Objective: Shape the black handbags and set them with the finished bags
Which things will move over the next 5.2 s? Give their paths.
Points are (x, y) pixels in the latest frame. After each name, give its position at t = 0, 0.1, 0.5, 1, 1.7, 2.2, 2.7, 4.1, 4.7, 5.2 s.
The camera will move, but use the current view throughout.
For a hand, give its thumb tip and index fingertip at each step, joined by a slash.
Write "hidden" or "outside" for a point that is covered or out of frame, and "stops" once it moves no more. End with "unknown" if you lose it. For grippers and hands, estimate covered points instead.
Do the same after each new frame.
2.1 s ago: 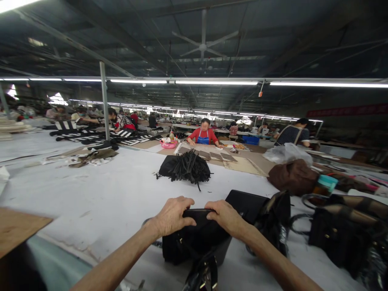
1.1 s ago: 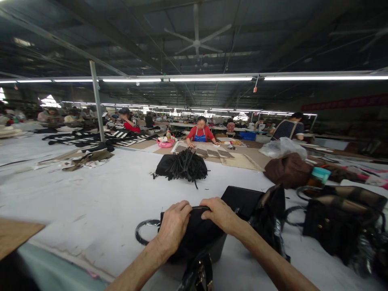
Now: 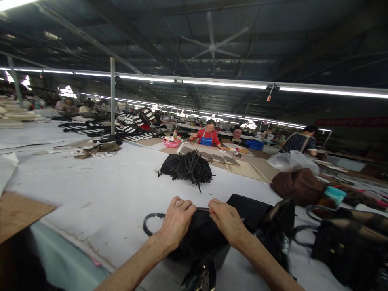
black handbag: (199, 238) (199, 238) (199, 238) (201, 238) (199, 239) (201, 240) (199, 239) (203, 248) (213, 242) (187, 231)
left hand: (191, 212)/(195, 214) (193, 212)/(197, 214) (194, 213)/(197, 214) (197, 214)/(197, 209) (204, 215)/(202, 215) (191, 218)/(199, 209) (184, 217)/(182, 220) (183, 223)/(186, 225) (136, 234)/(135, 240) (162, 230)/(162, 211)

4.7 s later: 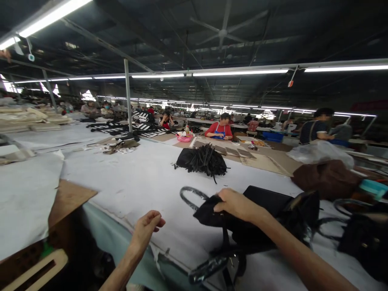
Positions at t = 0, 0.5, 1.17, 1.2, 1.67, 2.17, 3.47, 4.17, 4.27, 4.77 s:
black handbag: (233, 222) (208, 214) (226, 226) (226, 226) (209, 224) (213, 225) (216, 222) (214, 220) stops
left hand: (166, 213)/(164, 218) (187, 211)/(184, 196) (223, 234)/(220, 216) (220, 237)/(219, 219) (174, 225)/(174, 227) (172, 222)/(176, 221) (207, 204)/(215, 201) (213, 199)/(209, 201) (212, 196)/(209, 199) (215, 198)/(212, 200)

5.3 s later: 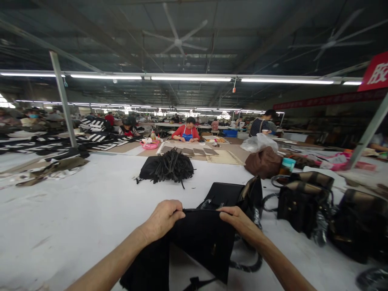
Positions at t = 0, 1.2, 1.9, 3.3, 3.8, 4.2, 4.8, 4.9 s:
black handbag: (185, 241) (185, 240) (181, 237) (172, 251) (170, 252) (172, 256) (174, 252) (173, 249)
left hand: (182, 213)/(179, 219) (181, 211)/(180, 216) (160, 227)/(167, 218) (166, 222)/(164, 232) (159, 228)/(168, 230) (164, 232)/(171, 211) (139, 240)/(156, 231) (141, 233)/(159, 222)
right hand: (220, 214)/(213, 218) (195, 210)/(198, 214) (191, 207)/(196, 214) (177, 217)/(178, 223) (176, 217)/(183, 226) (170, 220)/(173, 223) (180, 219)/(186, 225) (181, 219)/(187, 226)

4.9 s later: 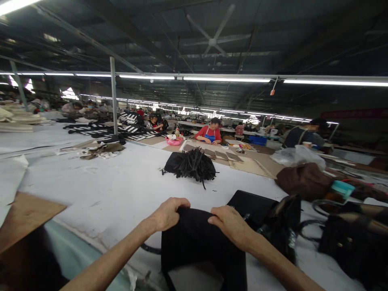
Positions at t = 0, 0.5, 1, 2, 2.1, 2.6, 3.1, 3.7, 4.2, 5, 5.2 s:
left hand: (175, 219)/(190, 214) (174, 220)/(184, 208) (181, 216)/(187, 217) (194, 218)/(197, 225) (192, 217)/(195, 225) (192, 213)/(194, 222) (190, 212)/(192, 220) (193, 213)/(194, 221) (183, 222)/(184, 202) (193, 214)/(188, 224) (191, 215)/(189, 226)
right hand: (211, 217)/(216, 225) (214, 217)/(217, 226) (213, 218)/(216, 227) (212, 230)/(218, 231) (212, 225)/(219, 232) (212, 218)/(218, 230) (211, 218)/(218, 229) (209, 216)/(211, 220) (205, 215)/(209, 225) (204, 217)/(207, 227) (200, 215)/(202, 224)

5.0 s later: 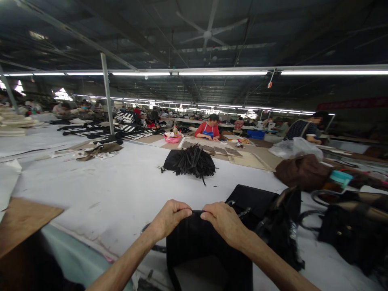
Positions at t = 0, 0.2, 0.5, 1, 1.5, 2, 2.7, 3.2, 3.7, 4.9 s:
black handbag: (206, 247) (205, 247) (205, 248) (207, 250) (208, 252) (211, 256) (213, 251) (210, 255) (207, 253) (214, 250)
left hand: (193, 212)/(188, 222) (191, 212)/(190, 224) (190, 214)/(190, 225) (176, 201)/(180, 209) (182, 215)/(184, 224) (194, 222)/(187, 234) (182, 226)/(177, 245) (192, 222)/(188, 225) (189, 215)/(183, 226) (183, 250)/(183, 250)
right hand: (205, 214)/(209, 224) (201, 212)/(203, 221) (197, 213)/(201, 223) (196, 214)/(202, 224) (196, 214)/(203, 225) (198, 224)/(206, 232) (206, 213)/(210, 216) (198, 222)/(200, 220) (235, 237)/(235, 245) (252, 251)/(256, 269)

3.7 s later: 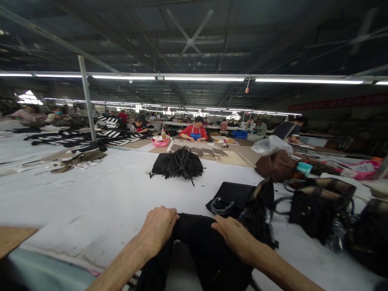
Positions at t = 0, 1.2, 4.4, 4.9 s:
black handbag: (194, 247) (200, 242) outside outside
black handbag: (259, 212) (259, 212) (266, 211) (278, 222)
left hand: (176, 214)/(171, 225) (170, 245)/(171, 246) unknown
right hand: (217, 228)/(219, 234) (231, 237)/(235, 252) (258, 224)/(269, 210) (289, 216)/(280, 213)

